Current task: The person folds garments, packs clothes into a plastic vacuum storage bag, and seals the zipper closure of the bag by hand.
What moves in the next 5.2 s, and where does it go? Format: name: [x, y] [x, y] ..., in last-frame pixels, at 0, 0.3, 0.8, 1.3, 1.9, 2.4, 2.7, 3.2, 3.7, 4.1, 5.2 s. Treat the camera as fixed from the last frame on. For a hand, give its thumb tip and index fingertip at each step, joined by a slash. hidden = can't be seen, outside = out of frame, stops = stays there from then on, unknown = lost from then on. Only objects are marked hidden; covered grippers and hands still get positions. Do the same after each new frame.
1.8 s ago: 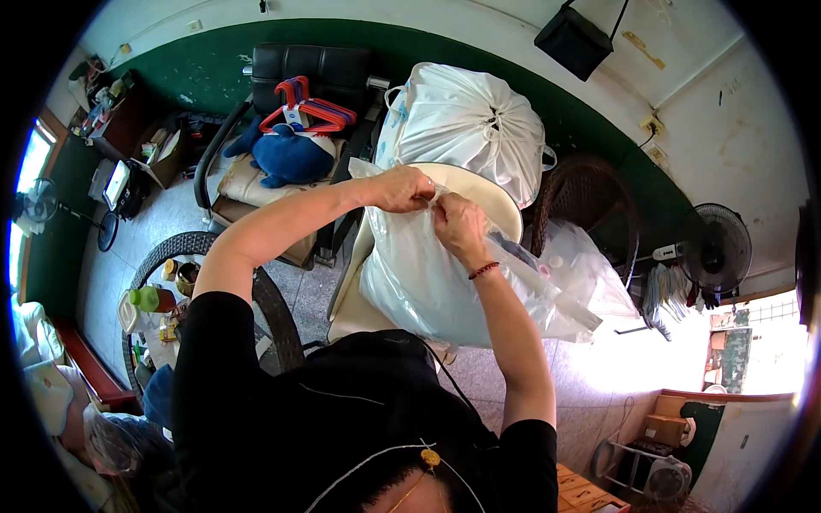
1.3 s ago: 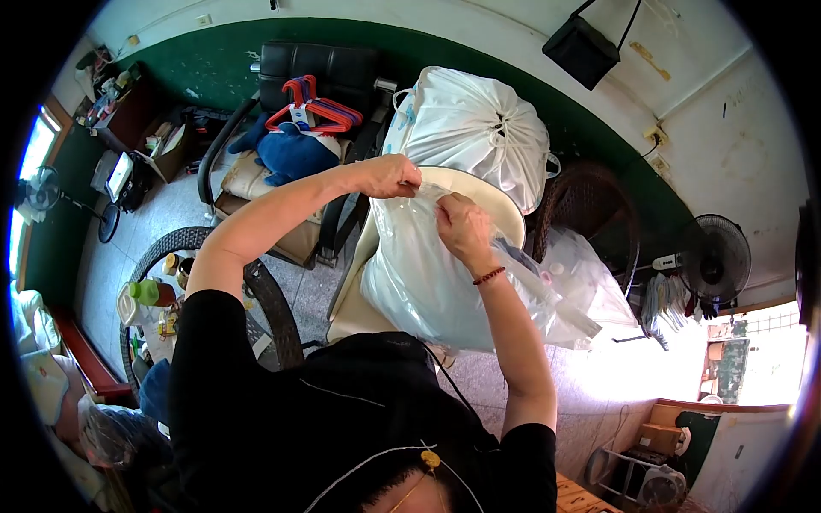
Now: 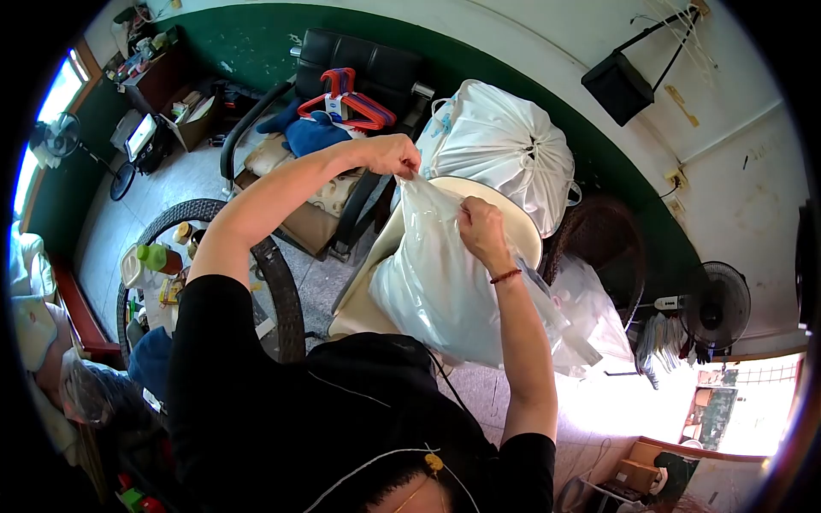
translucent plastic vacuum storage bag with clothes: [446, 285] [452, 285] [455, 290] [468, 291] [479, 293] [481, 297] [485, 299] [488, 305] [493, 306] stops
left hand: [409, 180]/[411, 175] [409, 179]/[413, 175] [467, 230]/[468, 221] [480, 240]/[490, 233] [494, 252]/[493, 244] [512, 269]/[511, 262] [510, 269]/[511, 264] [521, 283]/[520, 276] stops
right hand: [461, 209]/[465, 212] [476, 226]/[480, 217] [493, 242]/[493, 240] [513, 265]/[513, 257] [516, 266]/[518, 260] [521, 274]/[523, 270] [534, 289]/[538, 282] [531, 289]/[535, 286] [545, 301]/[548, 298] [549, 305]/[552, 301] [560, 317]/[564, 315]

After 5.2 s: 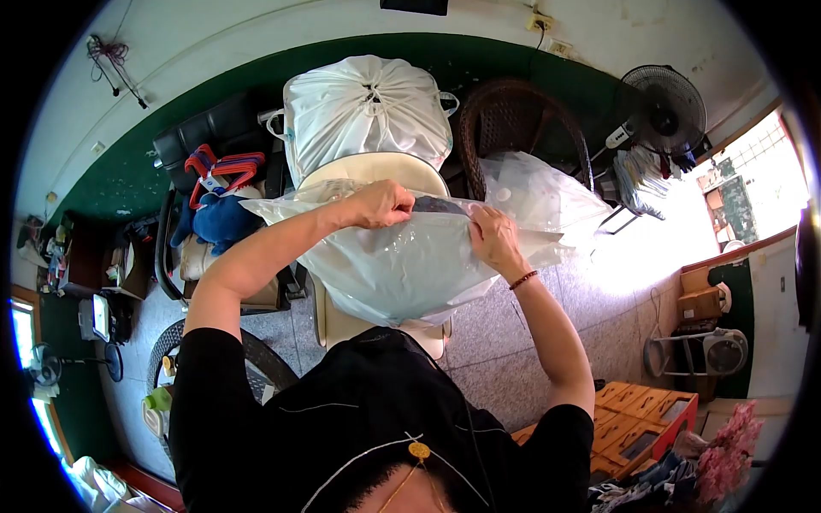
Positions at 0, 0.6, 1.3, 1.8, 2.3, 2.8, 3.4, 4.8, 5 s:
translucent plastic vacuum storage bag with clothes: [399, 259] [387, 259] [377, 258] [376, 258] [371, 258] [364, 259] [361, 260] [369, 256] [377, 254]
left hand: [404, 221]/[400, 215] [382, 215]/[383, 209] [359, 213]/[360, 210] [350, 209]/[354, 205] [340, 207]/[343, 202] [317, 209]/[321, 204] [302, 210]/[305, 203] [338, 215]/[344, 200] [369, 213]/[369, 208]
right hand: [470, 223]/[475, 218] [397, 217]/[397, 210] [383, 213]/[385, 205] [384, 210]/[388, 208] [359, 208]/[358, 204] [343, 207]/[340, 200] [335, 208]/[335, 200] [398, 214]/[399, 208] [398, 214]/[405, 208]

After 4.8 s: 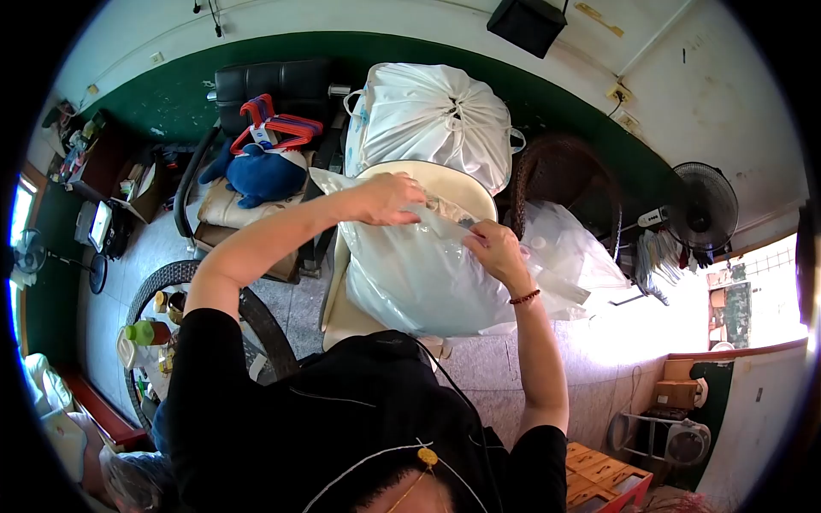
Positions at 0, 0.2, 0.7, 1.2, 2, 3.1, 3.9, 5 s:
translucent plastic vacuum storage bag with clothes: [428, 268] [434, 268] [451, 273] [452, 273] [446, 270] [435, 270] [429, 271] [421, 272]
left hand: [412, 219]/[421, 206] [441, 228]/[440, 222] [441, 225]/[443, 219] [440, 224]/[442, 223] [441, 229]/[447, 224] [431, 221]/[430, 218] [414, 213]/[417, 210] [384, 207]/[386, 200]
right hand: [469, 238]/[469, 232] [466, 237]/[472, 233] [485, 244]/[489, 244] [483, 241]/[487, 241] [477, 238]/[479, 231] [447, 224]/[448, 219] [437, 219]/[439, 213] [413, 213]/[416, 201]

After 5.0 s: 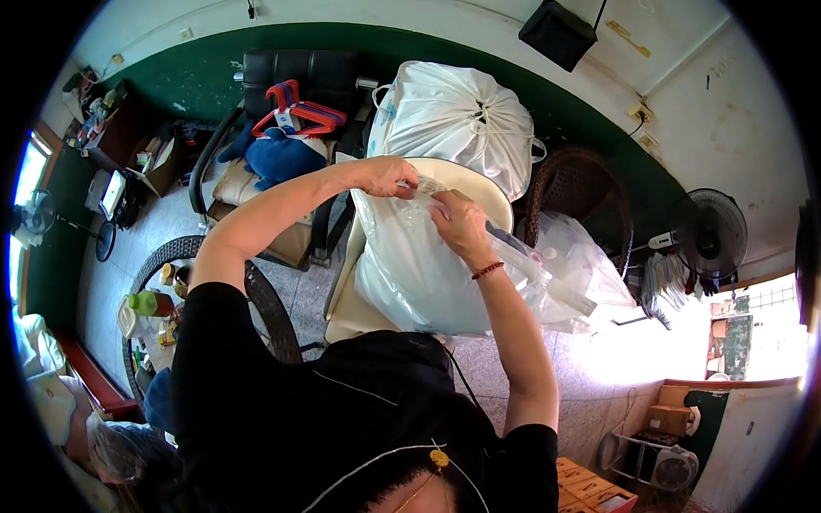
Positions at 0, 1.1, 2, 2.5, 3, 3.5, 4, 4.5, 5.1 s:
translucent plastic vacuum storage bag with clothes: [436, 268] [420, 269] [415, 268] [419, 267] [441, 269] [452, 271] [449, 271] [460, 276] [472, 281]
left hand: [407, 200]/[408, 194] [392, 186]/[390, 182] [358, 169]/[362, 165] [342, 168]/[350, 161] [420, 210]/[431, 199] [430, 206]/[433, 200] [455, 221]/[455, 216] [482, 239]/[485, 231] [485, 239]/[480, 235]
right hand: [435, 209]/[438, 198] [410, 187]/[413, 184] [408, 188]/[414, 185] [431, 205]/[430, 196] [446, 213]/[446, 207] [477, 226]/[475, 221] [489, 234]/[491, 230] [501, 243]/[503, 241] [555, 286]/[556, 280]

